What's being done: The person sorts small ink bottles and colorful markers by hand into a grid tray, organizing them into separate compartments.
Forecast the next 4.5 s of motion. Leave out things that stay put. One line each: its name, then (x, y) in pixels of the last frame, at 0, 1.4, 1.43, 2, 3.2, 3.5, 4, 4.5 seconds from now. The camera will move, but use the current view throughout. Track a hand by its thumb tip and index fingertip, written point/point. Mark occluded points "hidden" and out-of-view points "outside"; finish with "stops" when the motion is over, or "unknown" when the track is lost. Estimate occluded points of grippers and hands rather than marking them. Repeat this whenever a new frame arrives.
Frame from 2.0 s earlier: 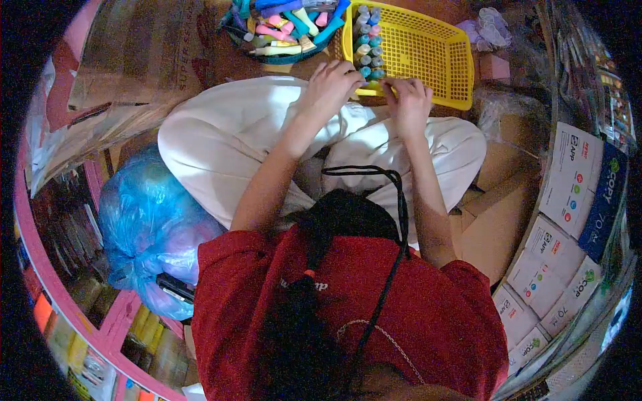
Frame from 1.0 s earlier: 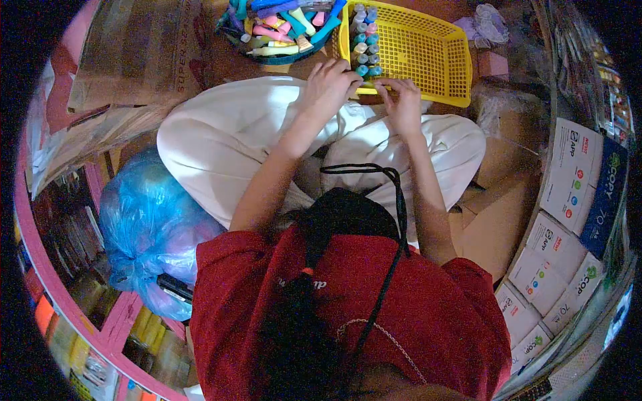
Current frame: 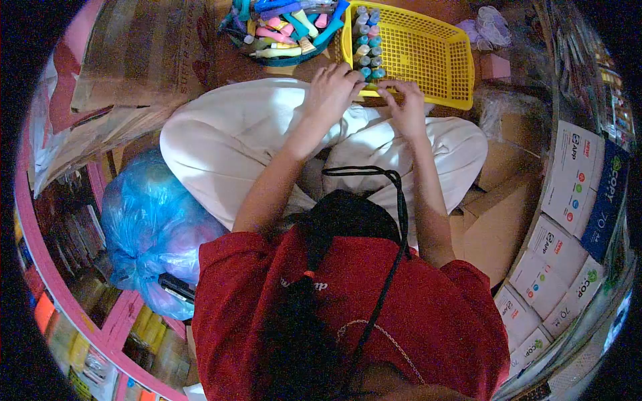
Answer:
periwinkle paint tube: hidden (383, 62) (391, 68) (408, 26) (386, 18) stops
dark blue paint tube: hidden hidden hidden hidden hidden hidden (377, 3) (393, 28)
left hand: (362, 87)/(357, 79) (366, 69)/(362, 54) (373, 72)/(369, 57) (342, 44)/(342, 40) (339, 39)/(337, 35) (281, 8)/outside (386, 13)/(378, 4) (373, 3)/(368, 0)
right hand: (383, 91)/(385, 85) (400, 93)/(398, 83) (400, 92)/(398, 81) (396, 33)/(401, 29) (377, 31)/(383, 23) (383, 35)/(391, 22) (416, 31)/(410, 16) (393, 35)/(398, 28)

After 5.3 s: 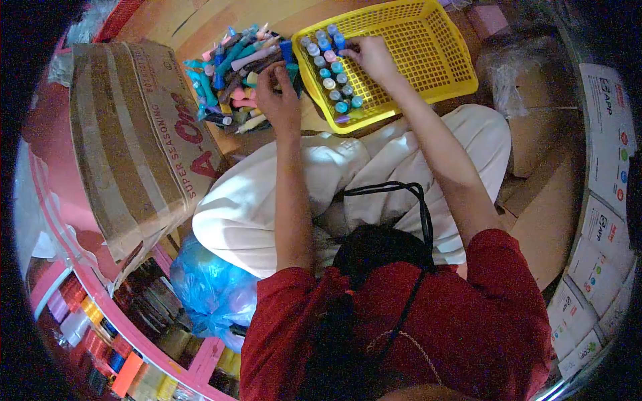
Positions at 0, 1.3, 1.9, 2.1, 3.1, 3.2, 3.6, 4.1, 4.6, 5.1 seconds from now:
teal paint tube: hidden (299, 49) (355, 48) (349, 52) stops
bright blue paint tube: hidden hidden hidden hidden hidden hidden hidden (273, 57) (350, 40) (363, 63)
left hand: (280, 69)/(281, 65) (280, 59)/(272, 54) (326, 66)/(316, 52) (324, 66)/(316, 53) (295, 63)/(290, 56) (282, 62)/(276, 55) (282, 55)/(284, 38) (273, 60)/(262, 50) (330, 67)/(318, 52) (333, 71)/(332, 59)
right hand: (341, 53)/(344, 47) (352, 50)/(344, 42) (357, 55)/(355, 39) (354, 59)/(349, 43) (348, 62)/(348, 49) (350, 62)/(348, 50) (366, 64)/(364, 45) (362, 59)/(357, 48) (346, 49)/(336, 40) (360, 72)/(364, 61)

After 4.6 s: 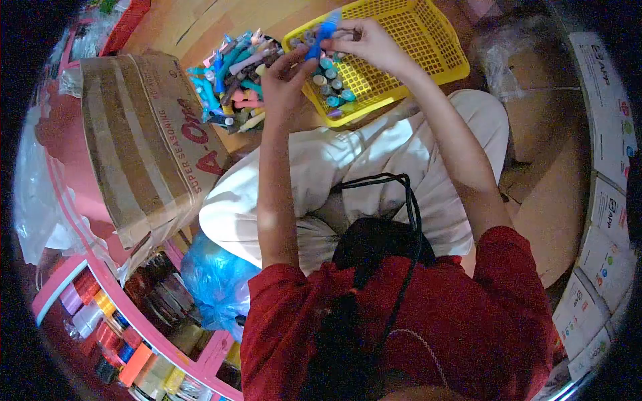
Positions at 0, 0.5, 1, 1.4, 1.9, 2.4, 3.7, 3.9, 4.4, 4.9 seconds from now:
bright blue paint tube: (322, 36) (347, 57) (342, 59) stops
pale mauve paint tube: (252, 60) (252, 60) (252, 60) (252, 60) (252, 60) (258, 56) (349, 64) (347, 67) stops
left hand: (314, 63)/(303, 50) (320, 67)/(317, 56) (305, 65)/(306, 57) (304, 65)/(306, 58) (299, 65)/(298, 57) (250, 67)/(247, 57) (318, 74)/(316, 67) (321, 78)/(319, 71) stops
right hand: (325, 44)/(317, 38) (349, 66)/(352, 56) (349, 68)/(351, 58) (346, 67)/(348, 59) (344, 68)/(347, 57) (357, 65)/(358, 51) (356, 71)/(356, 59) (353, 74)/(352, 63) stops

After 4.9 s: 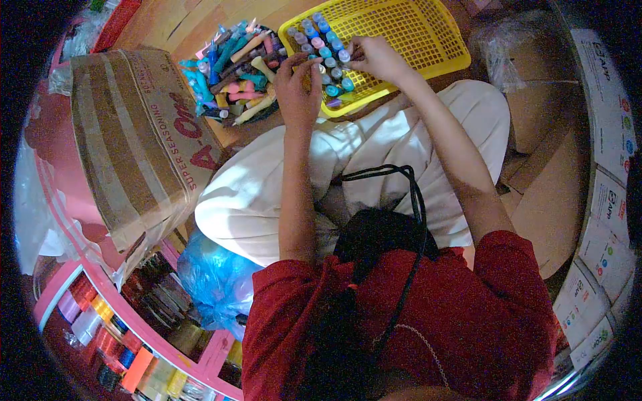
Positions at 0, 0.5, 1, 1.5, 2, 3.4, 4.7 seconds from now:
pale yellow paint tube: (263, 68) (263, 68) (263, 68) (265, 71) (246, 67) (382, 36) (357, 64)
left hand: (315, 68)/(316, 61) (312, 69)/(311, 61) (312, 68)/(311, 61) (261, 65)/(250, 57) (239, 78)/(226, 70) (324, 78)/(320, 66) (331, 53)/(334, 50)
right hand: (350, 65)/(351, 53) (355, 69)/(357, 55) (362, 63)/(361, 59) (366, 62)/(364, 56) (374, 51)/(367, 39) (377, 41)/(388, 26) (364, 74)/(363, 62)

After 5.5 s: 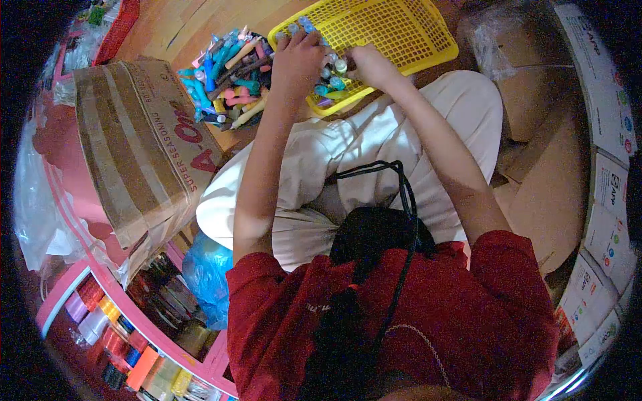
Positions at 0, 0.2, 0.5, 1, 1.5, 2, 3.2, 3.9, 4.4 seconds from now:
tan paint tube: (242, 54) (242, 54) (242, 54) (242, 54) (243, 53) (246, 50) (351, 74) (348, 76) (347, 77)
left hand: (319, 57)/(318, 51) (325, 58)/(322, 52) (328, 60)/(325, 52) (315, 54)/(315, 42) (239, 57)/(238, 47) (243, 51)/(241, 47) (331, 87)/(328, 77) stops
right hand: (353, 70)/(350, 64) (349, 76)/(348, 64) (347, 75)/(347, 65) (347, 74)/(347, 62) (358, 73)/(357, 55) (363, 53)/(362, 39) (357, 76)/(356, 70) (356, 85)/(354, 70) (354, 83)/(355, 70)

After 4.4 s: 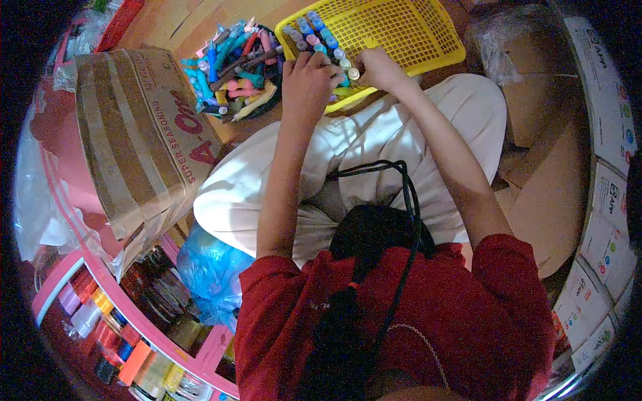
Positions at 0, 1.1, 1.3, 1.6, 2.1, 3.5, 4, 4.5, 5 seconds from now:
peach paint tube: hidden hidden hidden hidden hidden (261, 100) (350, 119) (387, 69) (364, 83)
left hand: (339, 80)/(336, 72) (338, 83)/(332, 72) (316, 85)/(310, 77) (223, 103)/(218, 103) (241, 110)/(238, 102) (254, 118)/(244, 100) (330, 123)/(325, 101) (336, 125)/(332, 114) (319, 115)/(321, 106)
right hand: (360, 81)/(362, 68) (359, 75)/(363, 66) (363, 71)/(362, 66) (372, 80)/(375, 59) (384, 57)/(391, 49) (369, 36)/(373, 35) (355, 114)/(346, 111) (389, 69)/(386, 70) (366, 86)/(367, 74)

